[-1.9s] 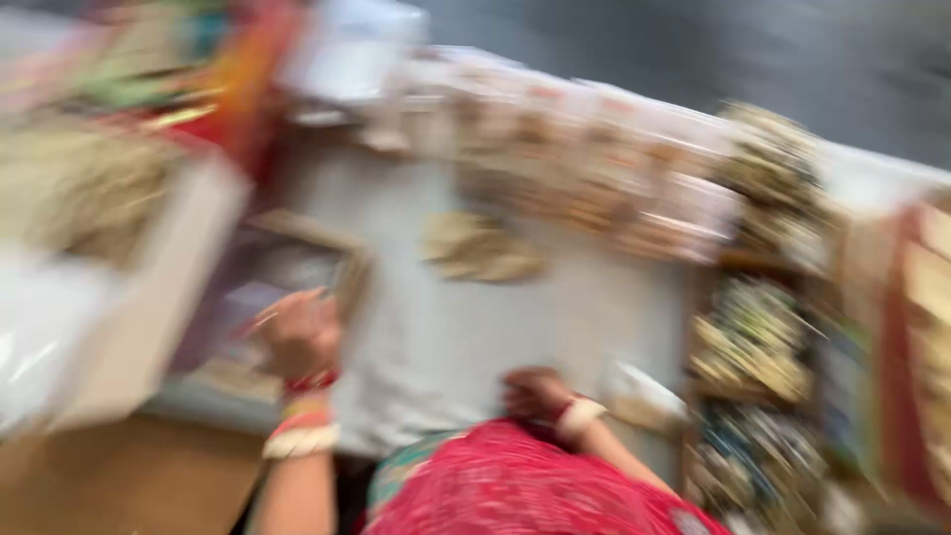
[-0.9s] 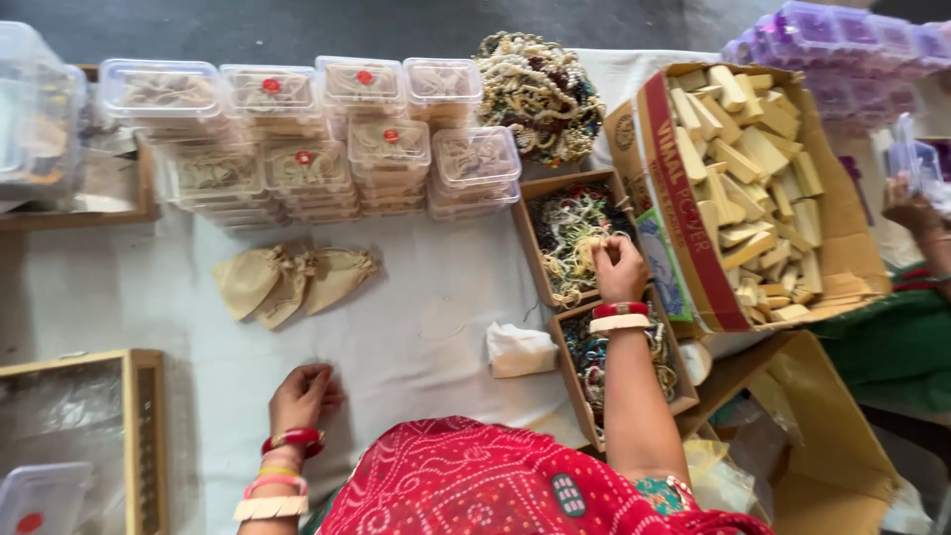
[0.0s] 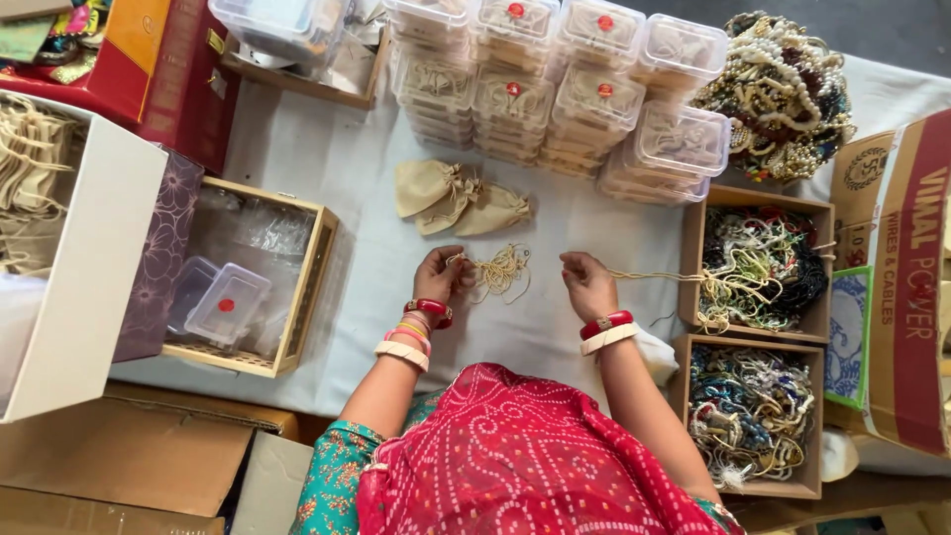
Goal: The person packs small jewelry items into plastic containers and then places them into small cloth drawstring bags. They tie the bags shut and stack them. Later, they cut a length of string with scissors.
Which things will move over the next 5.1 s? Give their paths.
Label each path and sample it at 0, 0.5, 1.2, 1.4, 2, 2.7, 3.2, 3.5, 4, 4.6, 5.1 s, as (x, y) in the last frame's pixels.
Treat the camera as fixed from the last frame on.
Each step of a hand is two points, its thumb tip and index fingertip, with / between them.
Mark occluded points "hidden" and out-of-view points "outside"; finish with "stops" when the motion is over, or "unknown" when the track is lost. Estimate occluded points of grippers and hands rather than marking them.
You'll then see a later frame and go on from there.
bundle of cream beaded strings: (499, 270) (492, 272) (516, 262) (540, 269) (500, 282) (476, 283) (469, 288) (469, 292) (469, 294) (476, 292) (463, 286)
left hand: (459, 258)/(461, 250) (447, 263)/(457, 257) (449, 262)/(455, 251) (465, 270)/(471, 265) (442, 274)/(447, 264) (540, 286)/(547, 284) (535, 300)/(534, 298) (543, 316)/(544, 298) (550, 328)/(540, 323) (536, 349)/(524, 352) (526, 304)/(515, 307)
right hand: (565, 271)/(562, 255) (528, 259)/(528, 242) (630, 243)/(627, 245) (672, 257)/(671, 261) (597, 285)/(599, 283) (582, 289)/(585, 278) (599, 292)/(593, 294) (601, 295)/(596, 296) (591, 302)/(584, 300) (543, 341)/(545, 338) (575, 299)/(574, 274)

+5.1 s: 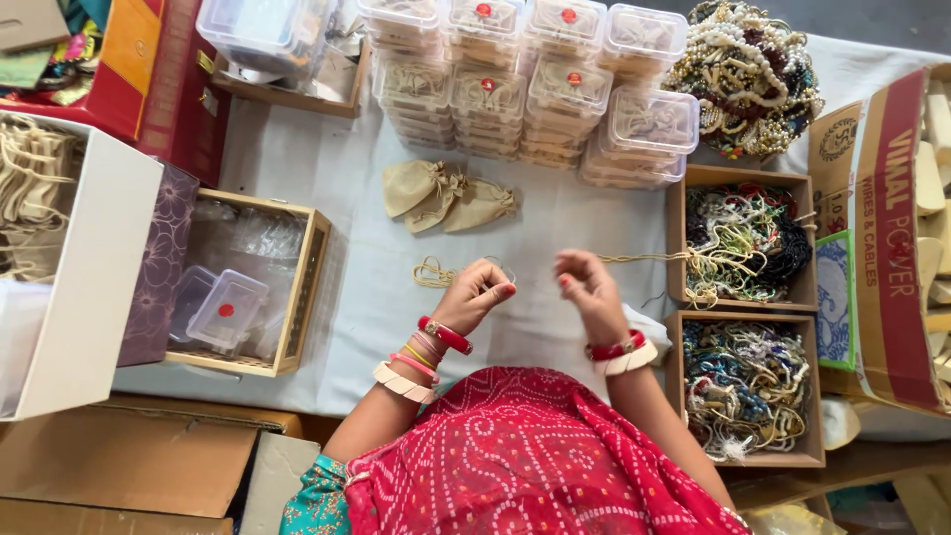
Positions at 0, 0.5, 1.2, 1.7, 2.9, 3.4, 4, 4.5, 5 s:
bundle of cream beaded strings: (449, 275) (479, 291) (482, 294) (512, 300) (516, 296) (517, 278) (512, 284) (496, 285) (497, 283)
left hand: (512, 288)/(502, 293) (503, 291)/(505, 307) (507, 285)/(512, 304) (499, 275)/(504, 297) (507, 284)/(520, 276) (498, 276)/(496, 278) (484, 286)/(491, 294) (488, 286)/(503, 291) (471, 276)/(482, 289)
right hand: (561, 281)/(558, 257) (540, 303)/(535, 298) (522, 308)/(531, 290) (550, 290)/(542, 294) (543, 289)/(538, 288) (546, 275)/(547, 272) (565, 268)/(556, 272) (511, 299)/(513, 277) (545, 283)/(550, 280)

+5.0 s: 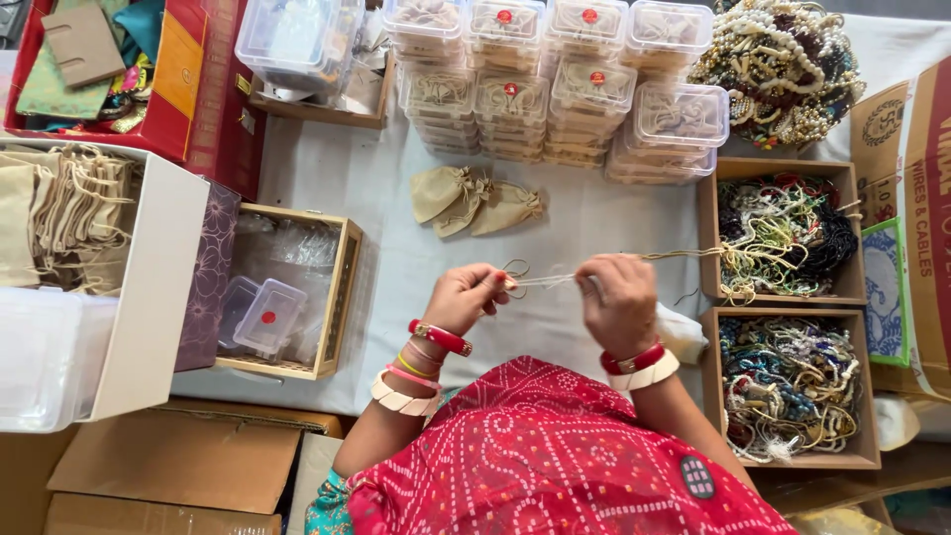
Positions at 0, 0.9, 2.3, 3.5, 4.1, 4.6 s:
bundle of cream beaded strings: (528, 279) (518, 275) (545, 307) (553, 287) (553, 290) (639, 263)
left hand: (501, 273)/(512, 285) (508, 270)/(518, 281) (531, 297)/(539, 299) (539, 299)/(540, 298) (520, 270)/(529, 277) (574, 243)/(560, 241)
right hand: (576, 278)/(580, 275) (545, 291)/(548, 252) (559, 294)/(575, 289) (593, 275)/(589, 275) (613, 304)/(615, 299) (728, 281)/(732, 283)

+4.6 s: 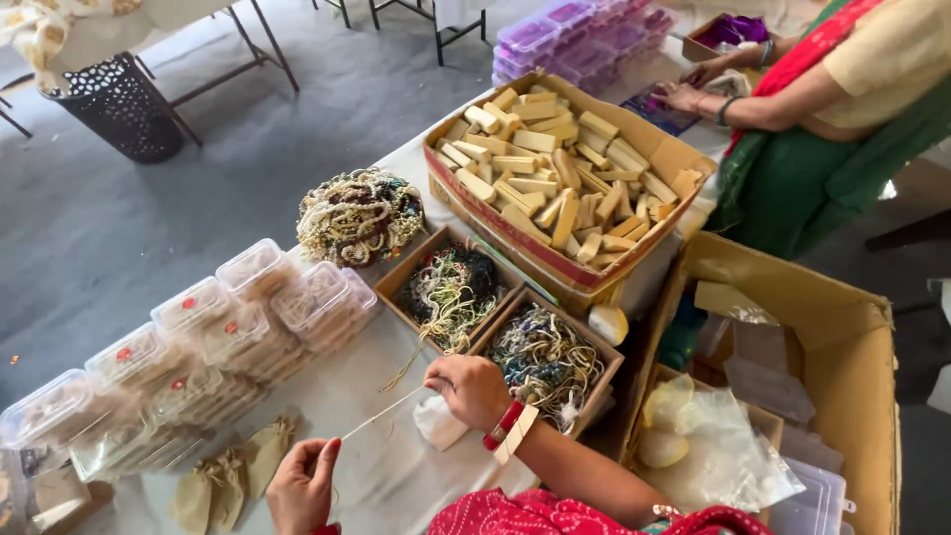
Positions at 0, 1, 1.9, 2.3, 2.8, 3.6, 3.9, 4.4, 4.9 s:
bundle of cream beaded strings: (379, 415) (396, 466) (351, 500) (305, 532) (327, 526) (322, 504) (310, 531) (326, 503) (315, 482)
left hand: (333, 439)/(327, 444) (393, 465)/(365, 434) (327, 518)/(339, 506) outside outside (321, 533)/(325, 510) (297, 518)/(285, 508) (328, 506)/(285, 463) (303, 514)/(316, 475)
right hand: (426, 382)/(432, 380) (410, 452)/(407, 445) (377, 472)/(379, 475) (345, 468)/(355, 489) (329, 473)/(354, 482) (332, 432)/(333, 450) (332, 456)/(316, 412) (340, 482)/(339, 478) (325, 452)/(329, 450)

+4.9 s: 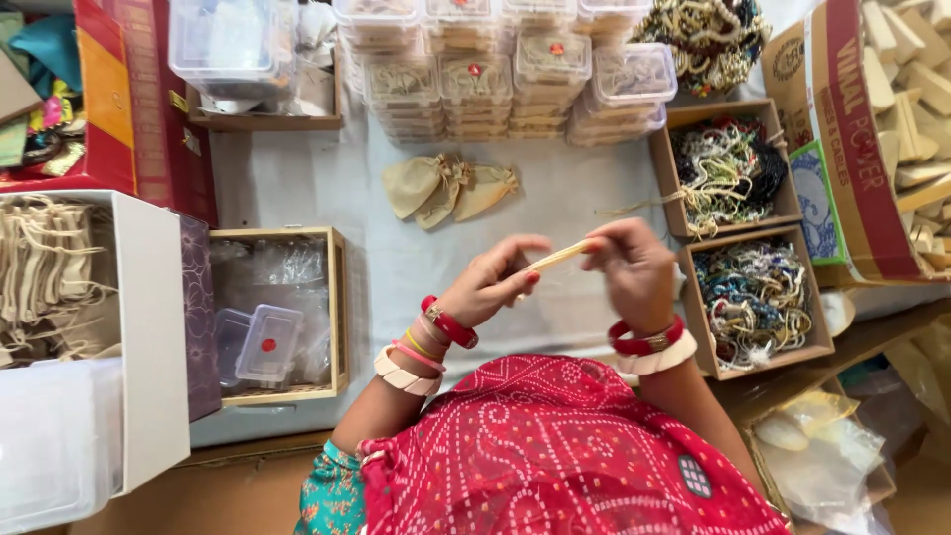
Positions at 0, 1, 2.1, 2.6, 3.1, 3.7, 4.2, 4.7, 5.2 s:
bundle of cream beaded strings: (559, 256) (560, 244) (459, 292) (447, 297) (468, 293) (473, 286) (437, 293) (466, 281) (465, 283)
left hand: (533, 274)/(546, 248) (421, 247)/(423, 262) (450, 285)/(436, 275) (542, 307)/(539, 294) (505, 291)/(500, 288) (507, 270)/(503, 267) (524, 283)/(514, 251) (102, 351)/(12, 358) (56, 201)/outside
right hand: (594, 238)/(595, 238) (694, 226)/(692, 229) (536, 316)/(533, 285) (558, 287)/(556, 283) (546, 300)/(545, 302) (553, 276)/(552, 276) (535, 301)/(525, 284) (564, 243)/(562, 236) (568, 255)/(565, 245)

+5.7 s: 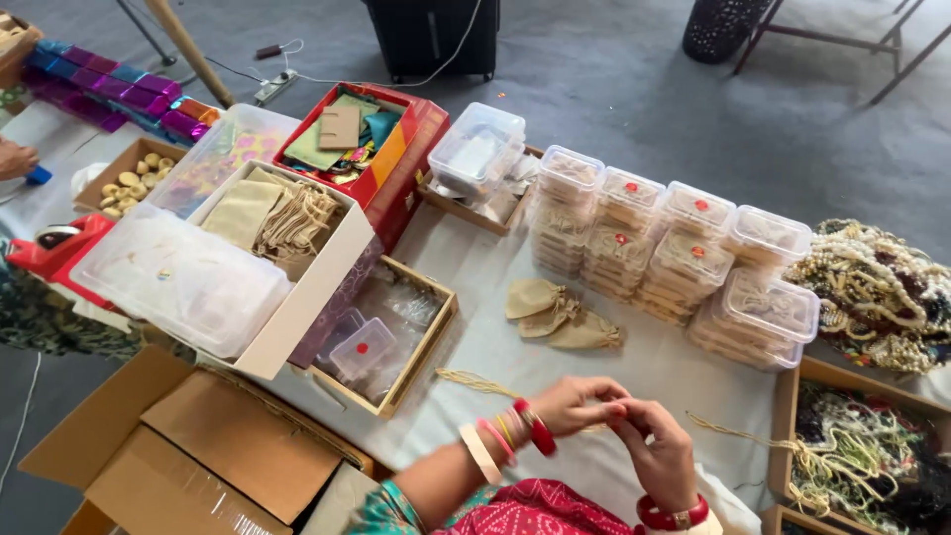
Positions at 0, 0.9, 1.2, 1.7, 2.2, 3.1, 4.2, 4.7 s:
bundle of cream beaded strings: (513, 395) (561, 404) (548, 392) (556, 395) (554, 394) (527, 414) (573, 421) (571, 418)
left hand: (619, 412)/(626, 402) (600, 411)/(610, 406) (626, 440)/(627, 426) (618, 432)/(615, 425) (613, 423)/(609, 436) (610, 424)/(604, 423) unknown
right hand: (616, 418)/(617, 402) (626, 435)/(629, 429) (625, 444)/(620, 442) (635, 438)/(625, 437) (624, 443)/(638, 428) (621, 442)/(614, 437) (690, 448)/(689, 445) (675, 446)/(677, 436)

